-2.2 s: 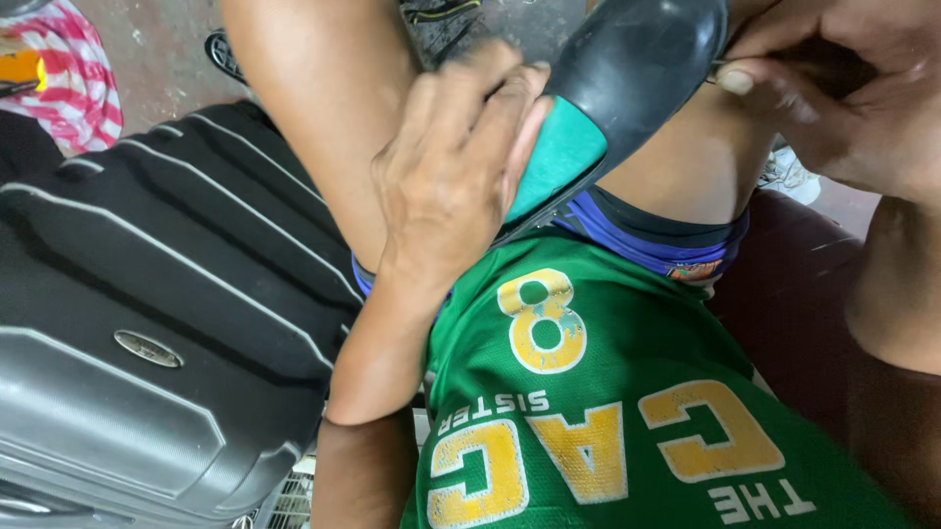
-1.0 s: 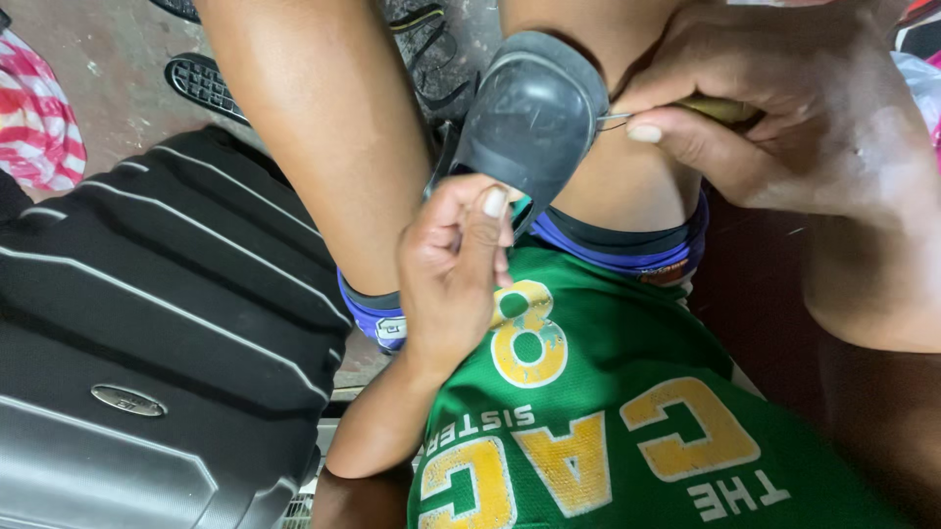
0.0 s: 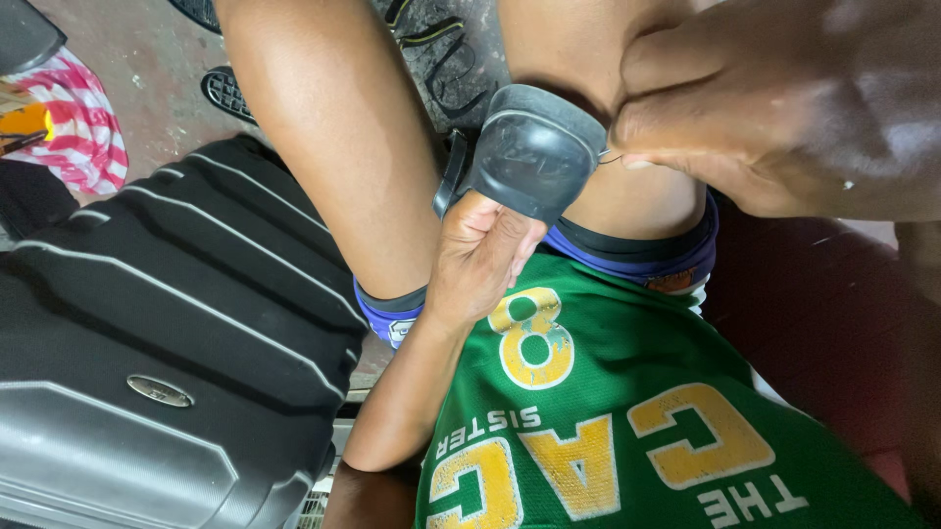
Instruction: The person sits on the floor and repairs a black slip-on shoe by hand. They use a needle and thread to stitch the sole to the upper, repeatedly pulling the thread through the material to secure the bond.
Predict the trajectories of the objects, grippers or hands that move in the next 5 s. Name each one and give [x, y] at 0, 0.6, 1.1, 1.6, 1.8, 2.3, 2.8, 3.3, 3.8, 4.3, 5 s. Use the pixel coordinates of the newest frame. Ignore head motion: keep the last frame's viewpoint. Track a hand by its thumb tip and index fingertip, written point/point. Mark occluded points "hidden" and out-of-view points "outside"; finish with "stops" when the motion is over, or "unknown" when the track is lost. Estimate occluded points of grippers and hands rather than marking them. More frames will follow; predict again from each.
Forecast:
black shoe with teal insole: [526, 165] [516, 141] [502, 144] [499, 154] [499, 154] [499, 154] [499, 154] [499, 154] [499, 154] [506, 157] [516, 161]
stitching awl with yellowish handle: [609, 154] [601, 133] [671, 105] [758, 115] [753, 119] [735, 137] [645, 157] [682, 144] [733, 127] [625, 84] [655, 110]
thin black thread: [607, 160] [607, 131] [606, 115] [615, 121] [639, 112] [590, 144] [596, 160] [608, 164] [647, 96] [628, 85] [404, 217]
left hand: [522, 204]/[543, 210] [520, 191]/[533, 198] [501, 185]/[521, 191] [493, 223]/[453, 192] [606, 148]/[599, 121] [538, 154]/[534, 154] [597, 202]/[578, 96] [600, 205]/[551, 86] [455, 221]/[438, 172] [465, 152]/[437, 165] [317, 234]/[304, 279]
right hand: [629, 165]/[628, 152] [655, 145]/[641, 117] [621, 168]/[625, 121] [625, 193]/[646, 124] [616, 205]/[643, 127] [639, 146]/[667, 130] [609, 187]/[626, 154] [684, 140]/[680, 91] [770, 118]/[714, 29] [551, 149]/[565, 45] [560, 142]/[598, 46]

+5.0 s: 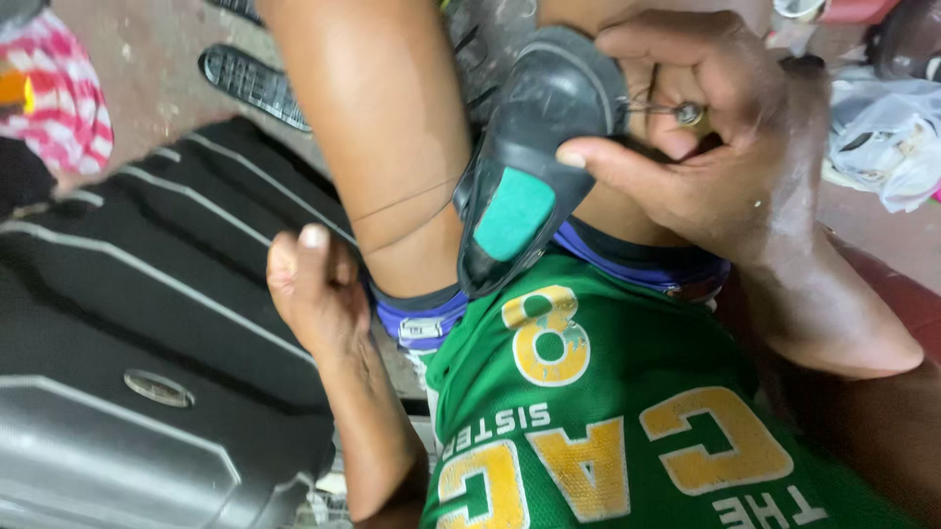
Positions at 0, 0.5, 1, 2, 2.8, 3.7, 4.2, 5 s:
black shoe with teal insole: [537, 159] [526, 156] [516, 152] [526, 165] [525, 132] [759, 209] [755, 245] [749, 264]
stitching awl with yellowish handle: [679, 113] [665, 95] [657, 92] [677, 133] [596, 121] hidden hidden hidden
thin black thread: [404, 213] [428, 200] [454, 185] hidden hidden [703, 140] hidden hidden
left hand: [322, 226]/[305, 272] [457, 191]/[388, 123] [409, 166]/[383, 159] [450, 201]/[475, 196] [556, 240]/[528, 248] [390, 104]/[367, 82] unknown
right hand: [580, 142]/[628, 46] [572, 138]/[604, 37] [575, 147]/[613, 46] [620, 155]/[644, 108] [499, 170]/[555, 37] [780, 233]/[782, 238] [769, 294]/[775, 295] [747, 278]/[773, 268]

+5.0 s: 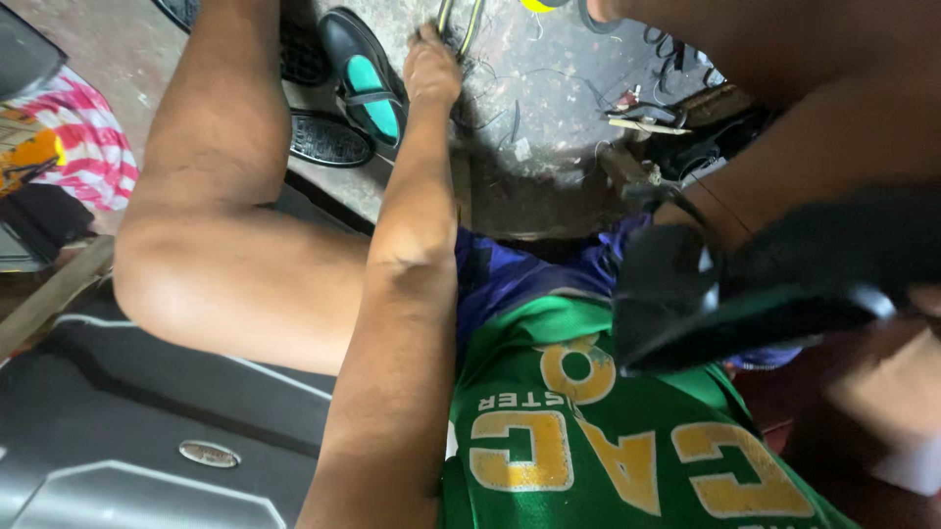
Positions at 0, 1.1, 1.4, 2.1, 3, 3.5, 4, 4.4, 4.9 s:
black shoe with teal insole: [779, 279] [789, 198] [726, 181] hidden [594, 259] [580, 254] [575, 258] [584, 259] [573, 250]
stitching awl with yellowish handle: hidden hidden outside hidden [811, 290] [752, 322] [742, 316] [658, 275] [655, 270]
thin black thread: hidden hidden hidden hidden [727, 308] [656, 320] stops
right hand: [777, 296]/[804, 280] [883, 179]/outside [781, 184]/[875, 135] [792, 199]/[812, 176] [831, 288]/[813, 259] [687, 279]/[668, 264] [683, 283]/[655, 266] [712, 298]/[680, 269] [733, 287]/[681, 268]

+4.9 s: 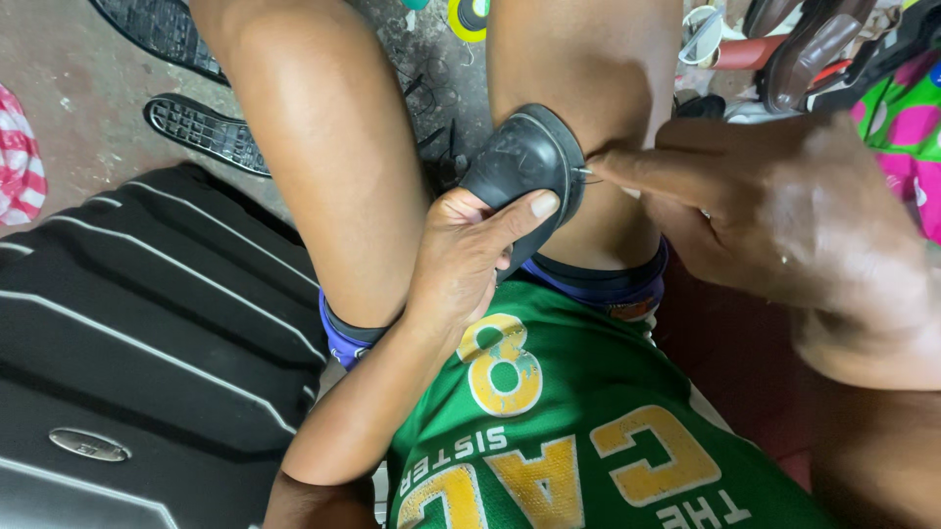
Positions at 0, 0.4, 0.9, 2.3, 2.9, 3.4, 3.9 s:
black shoe with teal insole: [522, 176] [518, 179] [519, 174] [524, 178] [543, 174] stops
stitching awl with yellowish handle: [591, 170] [586, 168] [585, 169] [674, 162] [724, 153] [714, 170] [624, 172]
left hand: [545, 201]/[548, 184] [542, 203]/[543, 183] [539, 199]/[540, 180] [504, 244]/[508, 220] [492, 191]/[472, 193] [506, 203]/[525, 213] [524, 200]/[543, 207]
right hand: [655, 182]/[612, 164] [658, 161]/[603, 149] [642, 167]/[603, 156] [624, 160]/[635, 163] [663, 143]/[668, 142] [668, 176]/[653, 158] [650, 179]/[640, 164]

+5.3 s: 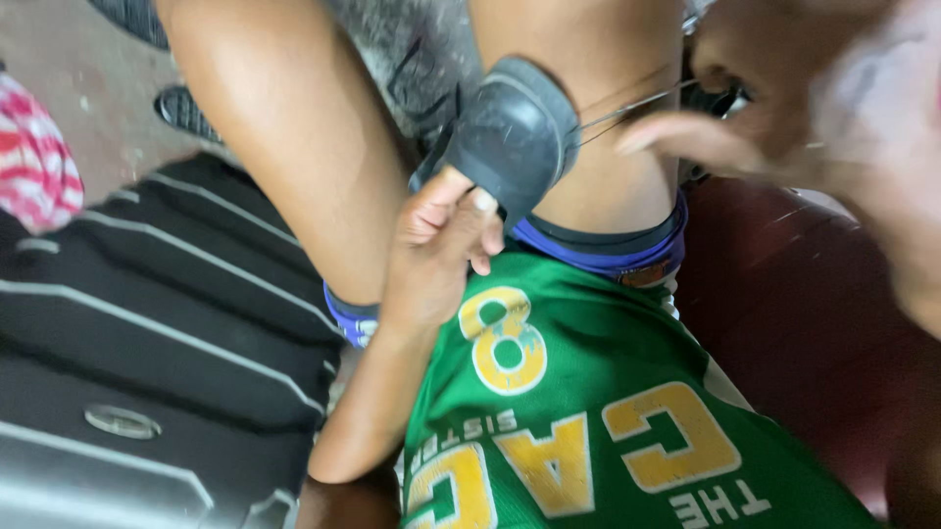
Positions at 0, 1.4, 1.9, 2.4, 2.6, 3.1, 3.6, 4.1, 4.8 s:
black shoe with teal insole: [503, 147] [505, 151] [505, 151] [505, 151] [505, 164] [496, 167] [506, 160] [507, 157] [515, 173]
stitching awl with yellowish handle: [694, 91] [629, 177] [662, 159] [705, 135] [658, 126] [615, 111] [649, 124] [642, 124] [668, 134]
thin black thread: [617, 113] [580, 190] [609, 196] [622, 125] [553, 144] [439, 174] [369, 193] [453, 180] [614, 154]
left hand: [486, 198]/[506, 173] [615, 205]/[611, 83] [622, 222]/[569, 72] [468, 199]/[466, 132] [472, 197]/[447, 129] [402, 199]/[397, 234] [242, 205]/[215, 214] [452, 188]/[416, 235] [402, 197]/[412, 198]
right hand: [649, 124]/[707, 96] [607, 187]/[610, 168] [763, 139]/[760, 114] [690, 162]/[657, 95] [565, 202]/[607, 67] [545, 167]/[572, 49] [546, 162]/[576, 45] [564, 190]/[594, 47] [604, 195]/[622, 73]

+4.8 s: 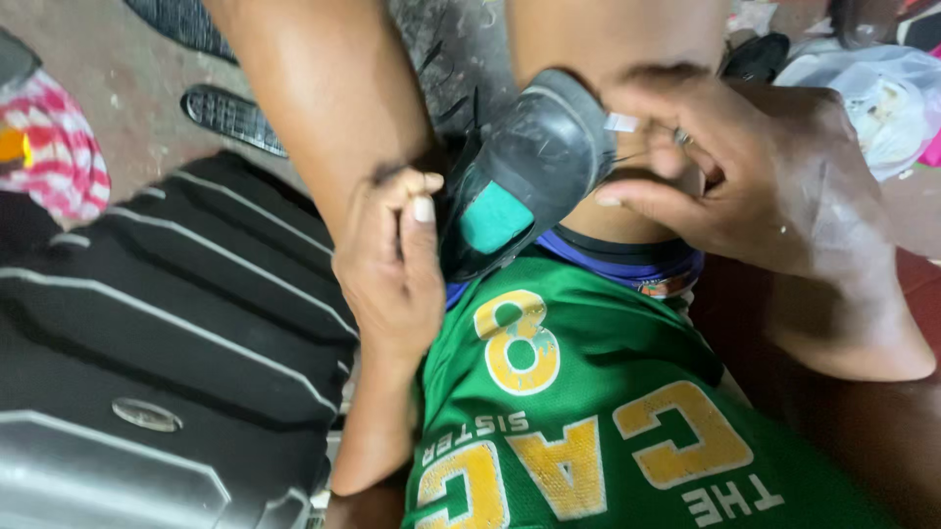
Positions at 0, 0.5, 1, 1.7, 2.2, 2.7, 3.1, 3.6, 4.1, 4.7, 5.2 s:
black shoe with teal insole: [526, 176] [499, 168] [487, 172] [542, 159] [546, 161] [544, 153] [539, 144] [527, 151] [515, 149] [533, 163] [525, 167]
stitching awl with yellowish handle: [679, 138] [608, 150] hidden hidden [608, 166] [607, 161] [625, 159] [603, 164] [591, 135] [618, 156] [719, 151]
thin black thread: [625, 159] [497, 180] [378, 200] [662, 121] [661, 84] stops
left hand: [414, 200]/[422, 201] [476, 224]/[436, 270] [357, 248]/[334, 249] [556, 160]/[526, 70] [549, 165]/[538, 82] [559, 171]/[536, 92] [582, 188]/[539, 99] [581, 184]/[531, 106] [570, 173]/[520, 99] [490, 186]/[450, 121] [478, 177]/[454, 175]
right hand: [615, 199]/[633, 78] [540, 159]/[582, 159] [571, 113]/[596, 132] [831, 67]/[767, 59] [656, 176]/[622, 149] [669, 177]/[627, 149] [681, 171]/[645, 148] [666, 172]/[631, 147] [651, 161]/[623, 143] [649, 168]/[672, 153] [657, 148]/[665, 136]

